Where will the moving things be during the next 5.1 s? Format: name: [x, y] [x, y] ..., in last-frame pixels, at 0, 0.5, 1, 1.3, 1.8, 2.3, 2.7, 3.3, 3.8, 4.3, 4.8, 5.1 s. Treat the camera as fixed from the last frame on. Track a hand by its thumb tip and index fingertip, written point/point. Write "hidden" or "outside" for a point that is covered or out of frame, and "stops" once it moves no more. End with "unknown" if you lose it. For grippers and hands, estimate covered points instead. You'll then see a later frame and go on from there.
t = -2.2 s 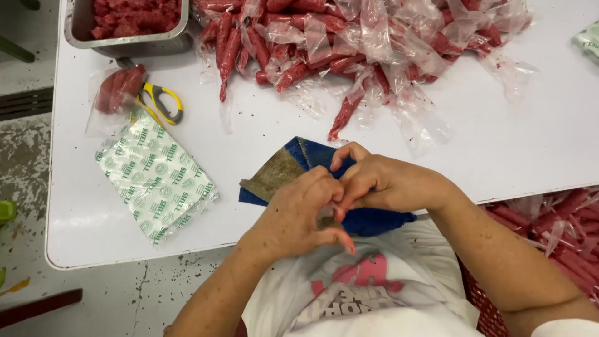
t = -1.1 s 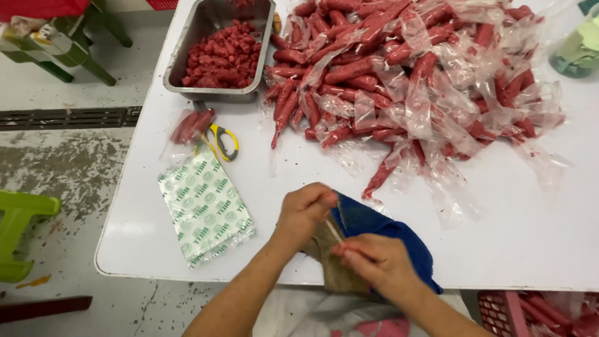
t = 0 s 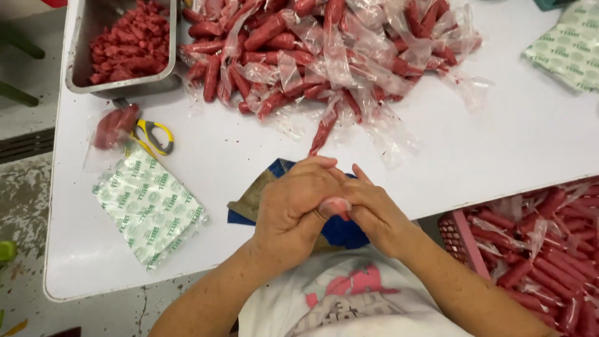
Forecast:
red sausage in plastic casing: [337, 208] [316, 218] [307, 315] [312, 261] [316, 228] [306, 220] [313, 213] hidden hidden hidden hidden hidden
red sausage in plastic casing: hidden hidden hidden hidden hidden hidden hidden [253, 98] [335, 198] [306, 246] [329, 305] [304, 233]
left hand: [350, 200]/[349, 206] [233, 301]/[282, 265] [297, 316]/[302, 319] [320, 241]/[330, 269] [321, 232]/[308, 228] [312, 227]/[293, 228] [292, 220]/[299, 216] [263, 97]/[253, 108] [301, 133]/[296, 126] [215, 237]/[268, 239] [311, 277]/[313, 290] [321, 229]/[331, 243]
right hand: [348, 200]/[339, 217] [315, 237]/[306, 240] [328, 325]/[327, 332] [323, 235]/[320, 224] [314, 238]/[309, 247] [310, 229]/[292, 216] [298, 221]/[305, 203] [484, 240]/[489, 204] [312, 150]/[304, 159] [309, 248]/[307, 242] [349, 300]/[351, 305] [325, 209]/[320, 206]

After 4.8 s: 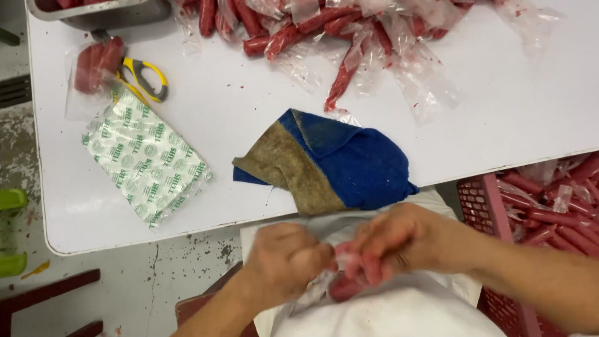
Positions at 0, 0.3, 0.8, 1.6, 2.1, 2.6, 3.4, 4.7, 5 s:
red sausage in plastic casing: [348, 279] [319, 197] [339, 196] [337, 187] [329, 184] hidden hidden hidden hidden
red sausage in plastic casing: [283, 41] [283, 41] [283, 41] [283, 41] [283, 41] [279, 40] [346, 181] [332, 190] [327, 169]
left hand: [327, 247]/[329, 261] [340, 194]/[350, 209] [351, 235]/[335, 180] [349, 193]/[329, 185] [329, 180]/[340, 190] [288, 73]/[293, 72] [290, 212]/[287, 193] [350, 214]/[329, 184] [346, 205]/[331, 187]
right hand: [375, 277]/[373, 281] [344, 171]/[338, 167] [345, 197]/[339, 207] [348, 188]/[333, 180] [332, 189]/[316, 164] [507, 201]/[500, 158] [355, 177]/[341, 183] [345, 193]/[337, 203] [335, 183]/[328, 173]

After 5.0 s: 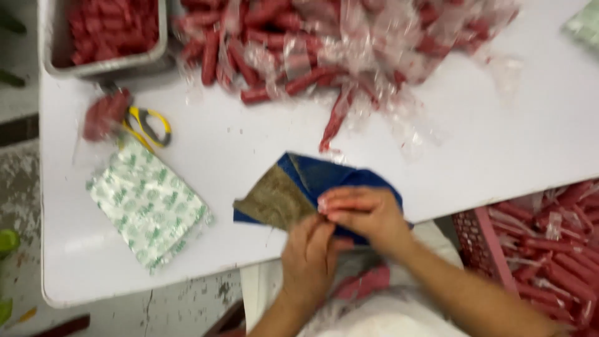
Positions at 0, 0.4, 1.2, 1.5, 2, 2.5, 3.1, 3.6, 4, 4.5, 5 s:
red sausage in plastic casing: [324, 210] [344, 212] hidden hidden hidden hidden hidden hidden hidden hidden hidden
red sausage in plastic casing: outside outside [396, 147] [386, 209] [378, 279] [344, 189] [348, 212] [347, 213] hidden hidden hidden
red sausage in plastic casing: hidden hidden hidden hidden hidden hidden [311, 25] [311, 25] outside [348, 195] [349, 202]
left hand: [344, 242]/[328, 225] [330, 200]/[324, 200] [426, 39]/[436, 56] [325, 229]/[363, 167] [347, 275]/[343, 280] [362, 220]/[356, 236] [365, 219]/[345, 210] [350, 211]/[360, 220] outside [368, 192]/[358, 172] [368, 214]/[361, 202]
right hand: [332, 222]/[325, 211] [345, 218]/[330, 204] [414, 114]/[396, 109] [394, 200]/[396, 205] [404, 301]/[388, 302] [357, 208]/[354, 206] [352, 214]/[345, 209] [355, 216]/[336, 190] [577, 209]/[564, 188] [371, 145]/[352, 156] [459, 205]/[453, 148]

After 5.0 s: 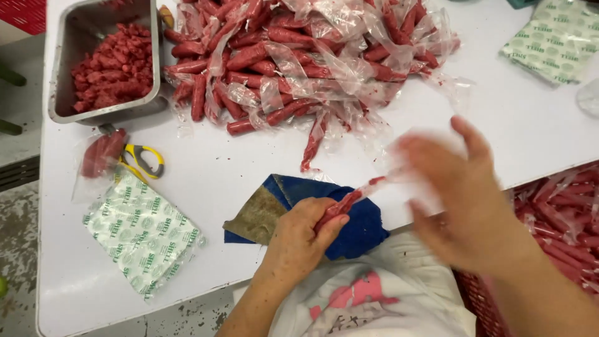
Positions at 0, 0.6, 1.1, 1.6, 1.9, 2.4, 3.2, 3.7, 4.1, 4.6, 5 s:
red sausage in plastic casing: [331, 213] [306, 213] [270, 236] [249, 239] [233, 208] [305, 226] [323, 237] [310, 226] [302, 221] hidden hidden
red sausage in plastic casing: hidden hidden hidden hidden hidden hidden hidden hidden hidden [326, 42] [347, 180]
left hand: [344, 220]/[338, 211] [314, 236]/[308, 194] [268, 259]/[275, 206] [238, 224]/[240, 228] [192, 200]/[214, 199] [300, 280]/[311, 288] [308, 233]/[297, 236] [332, 241]/[309, 224] [309, 214]/[317, 214] [324, 74]/[333, 66] [338, 120]/[346, 135]
right hand: [416, 202]/[400, 153] [303, 219]/[303, 225] [273, 229]/[274, 224] [150, 84]/[67, 62] [215, 205]/[211, 218] [294, 270]/[294, 266] [314, 236]/[313, 246] [310, 226]/[302, 224] [313, 219]/[301, 204] [498, 215]/[488, 182] [351, 155]/[337, 157]

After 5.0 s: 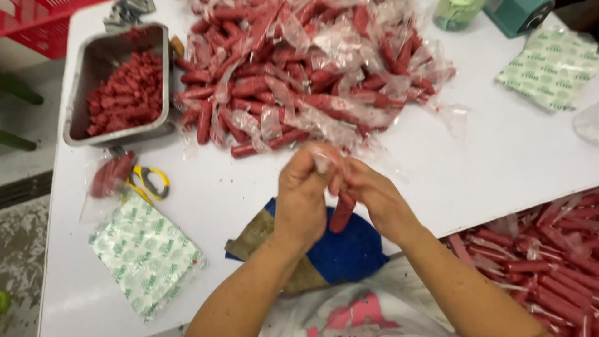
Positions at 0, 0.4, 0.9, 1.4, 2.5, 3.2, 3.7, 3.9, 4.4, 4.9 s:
red sausage in plastic casing: [343, 210] [331, 246] [316, 295] [315, 254] [315, 247] hidden hidden hidden hidden hidden
red sausage in plastic casing: hidden hidden hidden hidden hidden [368, 91] [352, 176] [323, 206] [302, 258] outside
left hand: [332, 156]/[340, 170] [307, 293]/[330, 298] [331, 279]/[337, 303] [309, 246]/[306, 246] [307, 248]/[318, 246] [358, 130]/[385, 108] [347, 130]/[359, 112] [326, 180]/[335, 193] [298, 325]/[310, 334] [311, 318]/[314, 307]
right hand: [348, 183]/[334, 185] [330, 288]/[327, 284] [343, 281]/[339, 276] [322, 254]/[319, 263] [310, 243]/[307, 231] [492, 247]/[489, 226] [352, 152]/[341, 145] [334, 201]/[325, 203] [311, 312]/[312, 314] [336, 316]/[334, 321]

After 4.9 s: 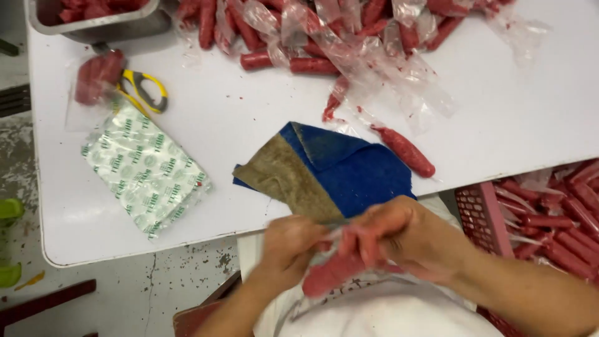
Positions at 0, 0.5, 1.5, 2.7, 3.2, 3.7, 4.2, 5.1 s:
red sausage in plastic casing: [331, 273] [338, 196] [317, 182] hidden hidden hidden hidden hidden
red sausage in plastic casing: [408, 153] [408, 153] [408, 153] [408, 153] [418, 151] [359, 181] [366, 231] [314, 162]
left hand: [329, 250]/[332, 239] [323, 189]/[323, 184] [314, 178]/[314, 174] [363, 117]/[365, 106] [368, 146]/[357, 148] [331, 229]/[331, 241] [354, 284]/[348, 288] [332, 194]/[334, 212]
right hand: [365, 251]/[362, 255] [339, 198]/[336, 207] [312, 184]/[308, 167] [528, 216]/[523, 190] [433, 146]/[413, 163] [341, 223]/[334, 223] [384, 270]/[377, 281] [359, 203]/[331, 197]

